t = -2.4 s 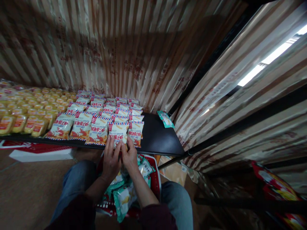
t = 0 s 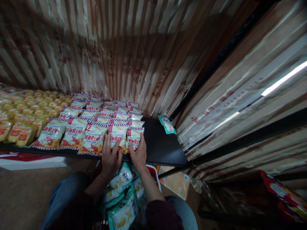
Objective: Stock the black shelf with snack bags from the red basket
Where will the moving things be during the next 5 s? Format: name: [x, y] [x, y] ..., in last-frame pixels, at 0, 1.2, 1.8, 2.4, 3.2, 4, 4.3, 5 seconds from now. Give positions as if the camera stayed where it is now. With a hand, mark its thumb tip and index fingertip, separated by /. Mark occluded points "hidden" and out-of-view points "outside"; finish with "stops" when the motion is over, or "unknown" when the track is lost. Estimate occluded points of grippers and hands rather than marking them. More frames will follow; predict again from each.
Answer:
left hand: [119, 150]/[121, 140] [121, 149]/[121, 138] [123, 147]/[123, 137] [124, 145]/[123, 134] [124, 146]/[122, 134] [123, 145]/[122, 134] [123, 145]/[122, 134] [111, 150]/[110, 139]

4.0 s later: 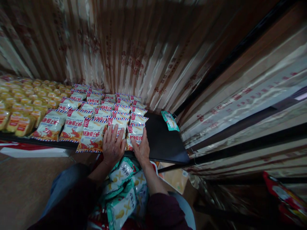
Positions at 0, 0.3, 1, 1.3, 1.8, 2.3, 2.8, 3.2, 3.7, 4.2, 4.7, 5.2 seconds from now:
white shrimp snack bag with striped edges: [92, 136] [92, 136] [88, 139] [90, 134] [92, 131] [94, 131] stops
left hand: [124, 140]/[124, 129] [124, 140]/[123, 129] [112, 145]/[110, 134] [98, 143]/[92, 132] [100, 139]/[94, 129] [105, 139]/[98, 128] [111, 139]/[106, 128] [114, 140]/[106, 128] [117, 140]/[110, 127] stops
right hand: [133, 138]/[144, 128] [132, 139]/[145, 129] [135, 140]/[146, 130] [135, 139]/[144, 129] [135, 139]/[144, 129] [135, 139]/[144, 129] [134, 139]/[144, 129] [140, 138]/[148, 130] [135, 136]/[144, 128] [141, 133]/[150, 127] [137, 130]/[145, 124] [137, 130]/[145, 124]

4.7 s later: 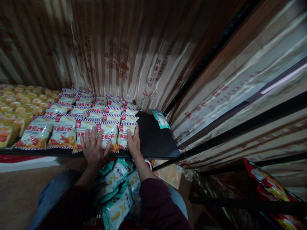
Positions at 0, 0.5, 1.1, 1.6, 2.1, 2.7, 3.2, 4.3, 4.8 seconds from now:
left hand: [110, 141]/[102, 129] [109, 142]/[100, 129] [107, 144]/[98, 131] [105, 142]/[97, 130] [104, 141]/[97, 129] [103, 140]/[96, 128] [105, 141]/[96, 128] [108, 139]/[103, 127] [107, 139]/[102, 127]
right hand: [129, 130]/[136, 124] [128, 130]/[136, 124] [131, 136]/[137, 128] [128, 136]/[134, 128] [128, 134]/[136, 125] [125, 129]/[132, 122] [131, 127]/[137, 120] [136, 113]/[139, 110] [137, 107]/[135, 106]

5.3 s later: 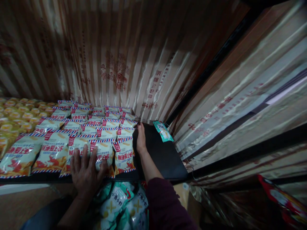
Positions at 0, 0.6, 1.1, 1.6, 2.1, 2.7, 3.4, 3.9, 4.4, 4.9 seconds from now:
white shrimp snack bag with striped edges: [104, 157] [104, 157] [104, 157] [104, 157] [104, 157] [104, 157] [104, 154] [104, 151] [104, 151] [99, 153]
white shrimp snack bag with striped edges: [78, 155] [80, 153] [79, 153] [80, 151] [83, 148] [80, 151] [76, 151] stops
left hand: [103, 160]/[97, 148] [104, 161]/[97, 147] [101, 161]/[93, 147] [97, 162]/[89, 149] [98, 160]/[92, 146] [96, 162]/[90, 148] [108, 164]/[102, 151] [109, 164]/[105, 149] [108, 165]/[104, 150] [107, 192]/[110, 176]
right hand: [140, 130]/[142, 124] [123, 155]/[132, 142] [121, 156]/[133, 143] [122, 156]/[134, 143] [122, 155]/[133, 143] [122, 157]/[135, 144] [123, 159]/[134, 146] [122, 158]/[132, 146] [123, 157]/[132, 145] [134, 183]/[142, 166]

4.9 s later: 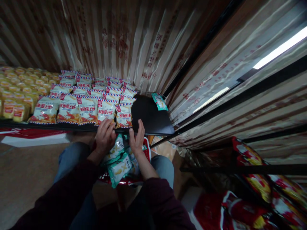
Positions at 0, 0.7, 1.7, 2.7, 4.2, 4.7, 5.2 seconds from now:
teal and white snack bag: hidden [124, 150] [124, 150] [124, 150] [128, 151] [124, 160] [130, 154]
left hand: [114, 132]/[115, 124] [117, 163]/[117, 154] [119, 162]/[119, 155] [118, 161]/[118, 155] [127, 154]/[124, 145] [127, 154]/[123, 152] [131, 148]/[129, 149]
right hand: [133, 129]/[139, 120] [130, 158]/[130, 151] [134, 158]/[133, 154] [135, 155]/[132, 151] [142, 147]/[138, 148] [132, 155]/[129, 154] [136, 157]/[135, 151]

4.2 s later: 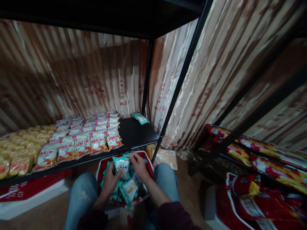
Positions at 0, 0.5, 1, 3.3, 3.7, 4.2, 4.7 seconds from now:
teal and white snack bag: [121, 167] [120, 175] [124, 170] [124, 175] [124, 166] [127, 167] [127, 170]
left hand: [121, 169]/[118, 164] [120, 169]/[119, 170] [124, 164]/[124, 168] [114, 174]/[112, 173] [122, 168]/[121, 166] [123, 168]/[125, 168] unknown
right hand: [130, 157]/[128, 160] [124, 168]/[124, 170] [130, 170]/[129, 167] [127, 171]/[128, 175] [128, 168]/[127, 164] [134, 166]/[131, 163] [135, 162]/[133, 161]

